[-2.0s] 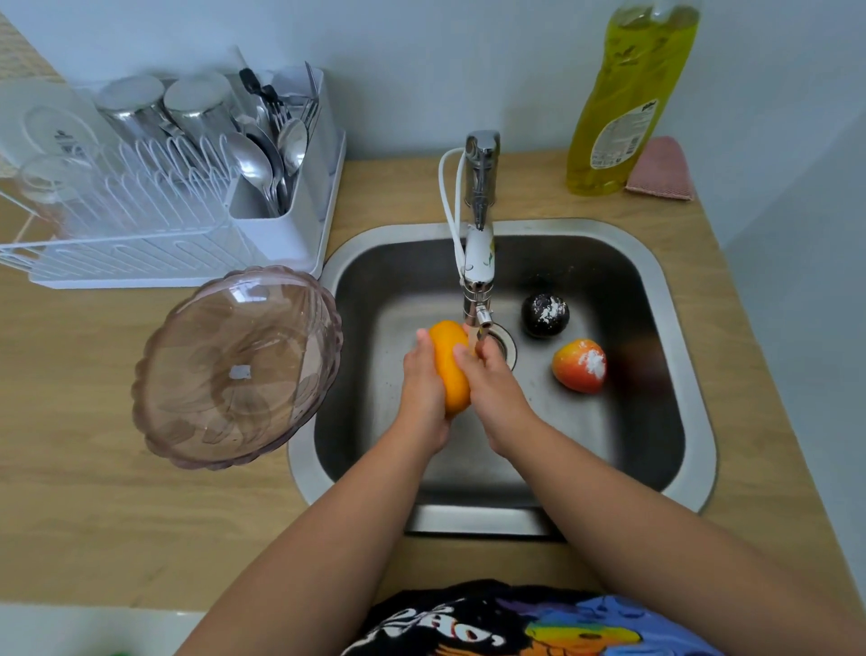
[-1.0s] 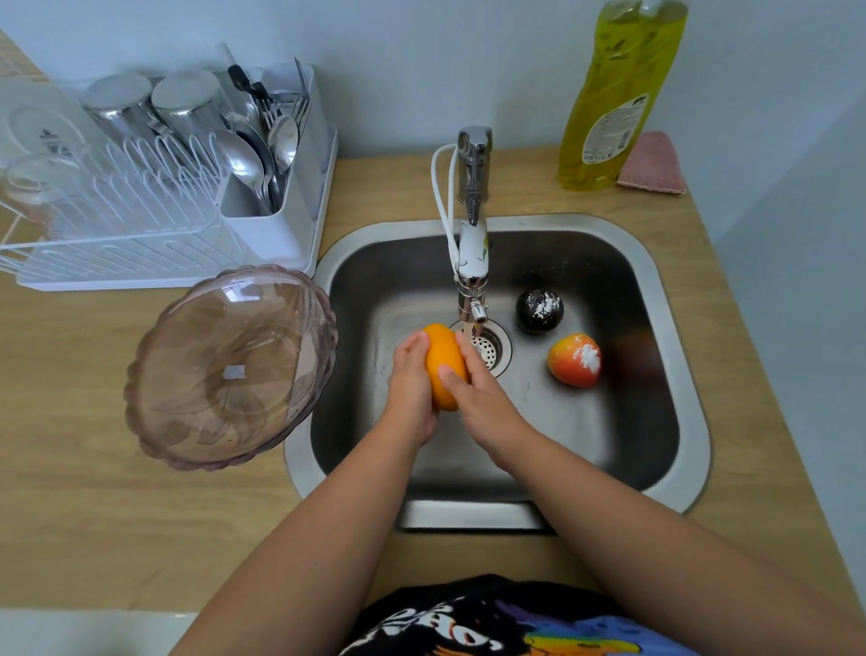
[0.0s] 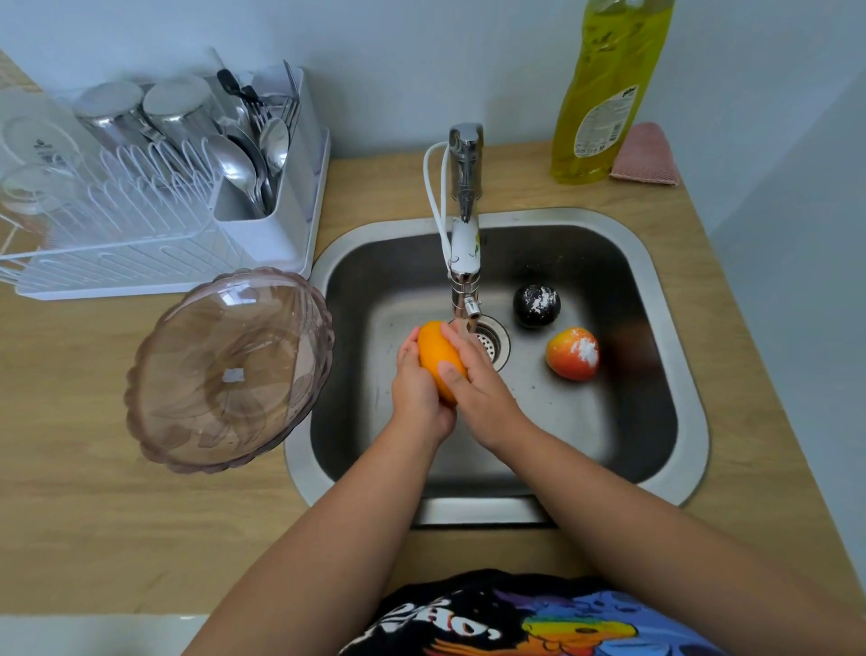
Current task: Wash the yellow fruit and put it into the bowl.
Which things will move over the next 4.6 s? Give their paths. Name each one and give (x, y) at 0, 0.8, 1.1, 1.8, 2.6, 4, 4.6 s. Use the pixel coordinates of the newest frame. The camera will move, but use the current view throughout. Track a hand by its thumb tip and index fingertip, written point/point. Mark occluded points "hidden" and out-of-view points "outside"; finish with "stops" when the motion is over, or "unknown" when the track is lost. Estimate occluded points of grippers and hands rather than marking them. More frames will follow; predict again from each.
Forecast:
yellow mango: (440, 360) (458, 368) (440, 350) (453, 358) (448, 360) (419, 359) (359, 351)
left hand: (415, 341)/(428, 329) (438, 340)/(434, 324) (409, 325)/(424, 318) (429, 328)/(430, 322) (419, 337)/(426, 328) (390, 359)/(377, 311) (312, 366)/(289, 325)
right hand: (438, 361)/(441, 323) (479, 323)/(463, 338) (433, 341)/(451, 303) (484, 315)/(457, 336) (466, 324)/(455, 319) (460, 391)/(455, 379) (409, 377)/(405, 353)

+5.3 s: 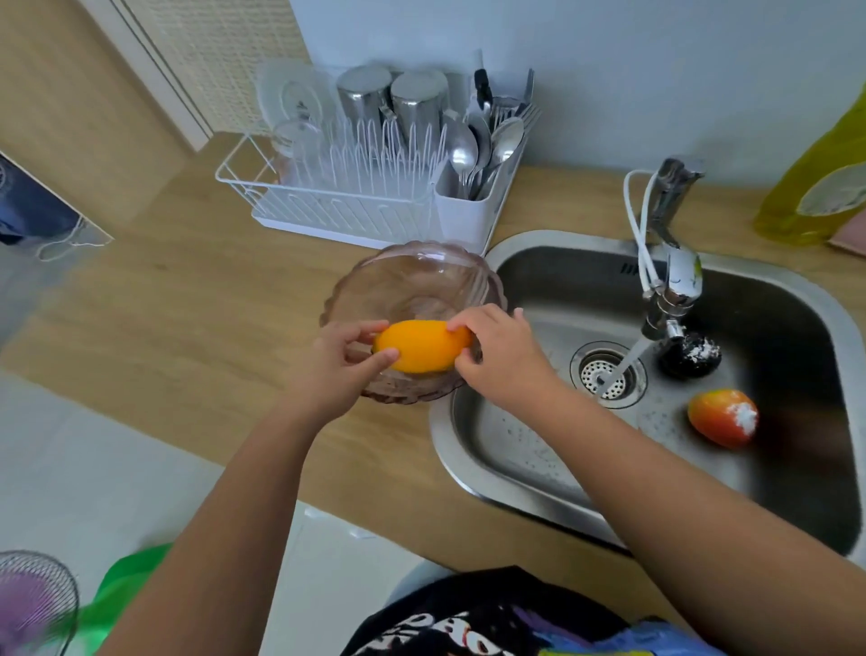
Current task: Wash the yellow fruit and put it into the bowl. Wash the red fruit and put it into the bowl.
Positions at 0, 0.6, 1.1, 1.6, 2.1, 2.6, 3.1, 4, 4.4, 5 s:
round red-orange fruit: (723, 417) (723, 417) (723, 417) (719, 412) (693, 388) (651, 379) (617, 375) (600, 371) (589, 355) (602, 362)
left hand: (394, 350)/(389, 321) (415, 334)/(412, 303) (683, 445)/(693, 436) (723, 401)/(717, 383) (692, 364)/(715, 354) (647, 350)/(654, 341) (606, 347)/(621, 341) (583, 344)/(603, 335) (572, 324)/(582, 332) (590, 330)/(593, 352)
right hand: (463, 347)/(450, 323) (478, 347)/(464, 332) (727, 416)/(709, 400) (761, 417)/(735, 411) (733, 365)/(720, 377) (672, 344)/(678, 356) (633, 345)/(637, 354) (614, 355)/(617, 349) (588, 340)/(602, 321) (616, 333)/(613, 329)

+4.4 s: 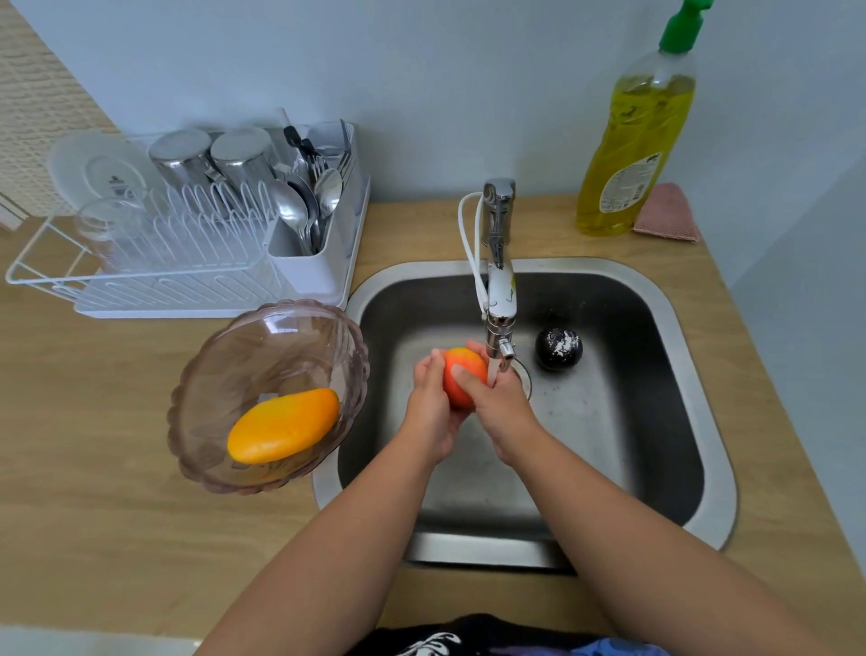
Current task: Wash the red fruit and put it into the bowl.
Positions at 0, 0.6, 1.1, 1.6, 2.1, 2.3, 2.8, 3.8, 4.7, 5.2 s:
round red-orange fruit: (464, 377) (476, 382) (463, 382) (476, 384) (459, 378) (466, 372) (479, 390) (484, 382) (468, 362) (467, 369)
left hand: (440, 352)/(454, 356) (457, 354)/(468, 373) (435, 346)/(464, 363) (458, 357)/(476, 350) (434, 349)/(457, 363) (431, 341)/(456, 353) (446, 351)/(459, 343) (460, 356)/(481, 356) (444, 343)/(477, 353) (447, 351)/(468, 341)
right hand: (455, 366)/(464, 344) (479, 353)/(474, 349) (456, 394)/(464, 348) (499, 352)/(483, 361) (460, 377)/(462, 339) (466, 348)/(461, 336) (496, 355)/(477, 355) (486, 351)/(474, 351) (467, 363)/(459, 335) (480, 332)/(461, 332)

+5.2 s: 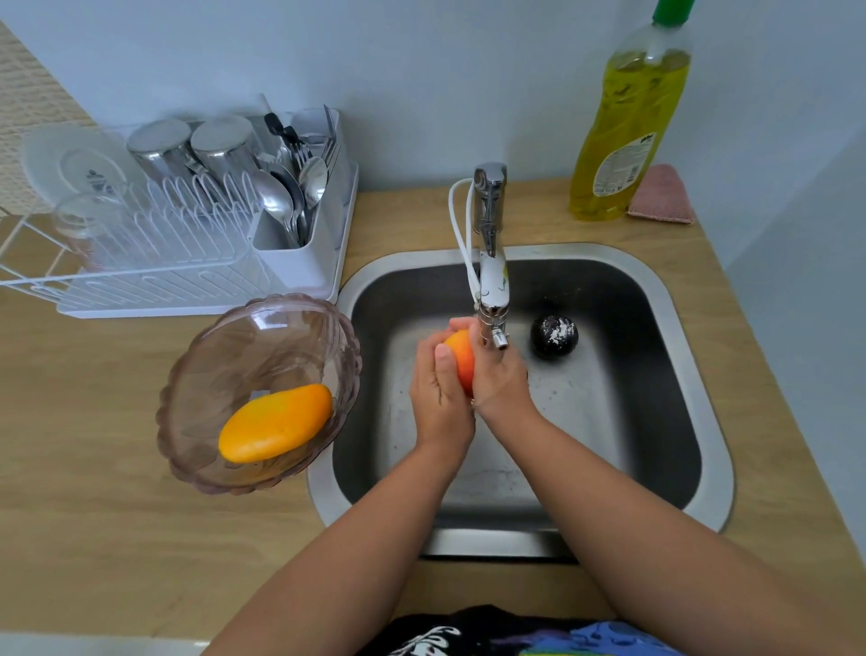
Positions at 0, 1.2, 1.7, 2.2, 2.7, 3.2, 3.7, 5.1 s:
round red-orange fruit: (461, 360) (465, 369) (471, 373) (464, 371) (470, 364) (453, 364) (475, 361) (456, 387)
left hand: (440, 343)/(461, 331) (435, 337)/(460, 357) (460, 354)/(467, 350) (451, 332)/(468, 346) (469, 349)/(462, 336) (424, 346)/(446, 345) (454, 352)/(463, 347) (431, 380)/(441, 367)
right hand: (473, 322)/(454, 323) (465, 333)/(449, 335) (487, 346)/(472, 351) (469, 359)/(456, 331) (487, 332)/(467, 337) (457, 366)/(470, 335) (490, 329)/(472, 333) (488, 376)/(471, 393)

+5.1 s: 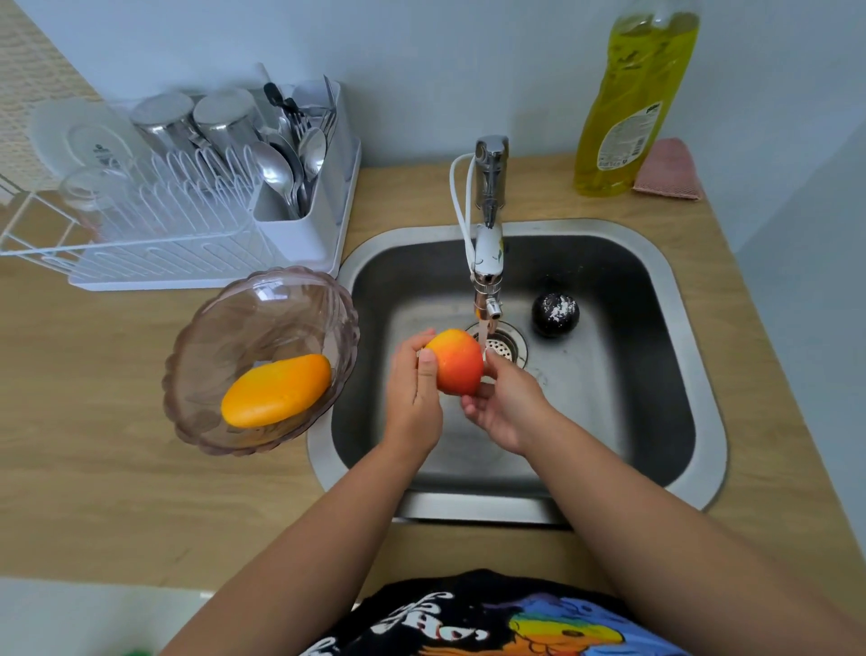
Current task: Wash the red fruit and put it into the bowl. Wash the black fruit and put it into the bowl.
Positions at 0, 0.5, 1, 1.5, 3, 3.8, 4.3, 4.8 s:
round red-orange fruit: (453, 361) (441, 374) (441, 374) (441, 378) (296, 328) stops
left hand: (427, 352)/(438, 340) (405, 377)/(419, 360) (414, 383)/(417, 360) (430, 375)/(423, 356) (293, 336)/(268, 304) (462, 368)/(481, 358) (523, 325)/(529, 329) (527, 311)/(537, 303)
right hand: (484, 350)/(468, 367) (466, 385)/(458, 366) (468, 379)/(469, 376) (472, 378)/(469, 376) (299, 304)/(300, 294) (526, 352)/(519, 359) (585, 304)/(580, 291) (567, 309)/(556, 299)

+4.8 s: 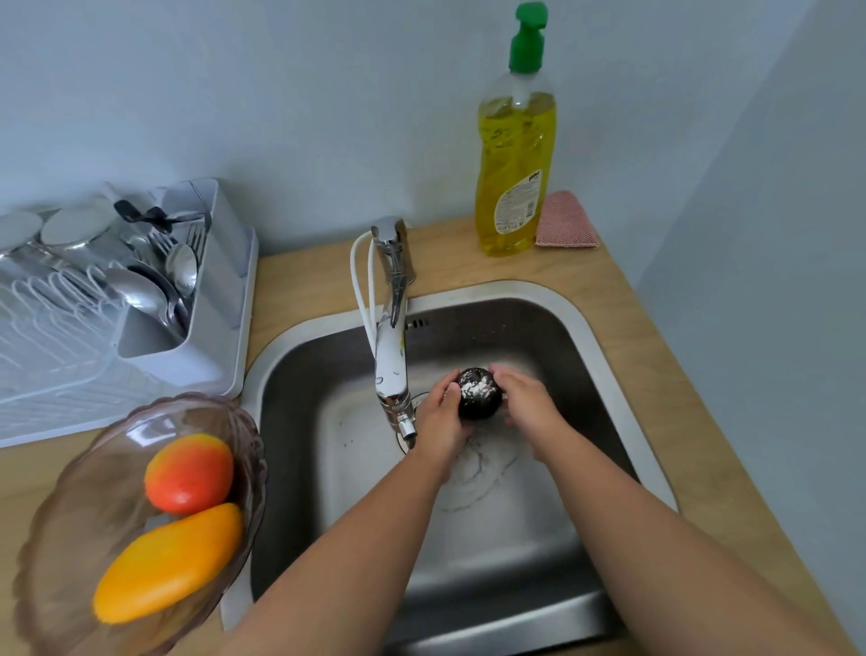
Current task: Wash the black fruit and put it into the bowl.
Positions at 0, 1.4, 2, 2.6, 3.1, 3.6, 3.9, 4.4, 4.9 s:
round black fruit: (476, 392) (421, 456) (405, 458) (417, 451) (416, 463) (412, 452) stops
left hand: (458, 386)/(467, 373) (402, 422)/(410, 424) (386, 417)/(399, 425) (409, 409)/(433, 423) (413, 441)/(415, 423) (388, 420)/(425, 428) (382, 424)/(408, 434) (372, 427)/(407, 426) (372, 427)/(415, 428)
right hand: (498, 376)/(486, 365) (419, 431)/(419, 416) (406, 440)/(388, 420) (411, 441)/(415, 407) (405, 428)/(388, 440) (406, 432)/(401, 424) (422, 417)/(398, 421) (420, 429)/(398, 421) (396, 454)/(400, 413)

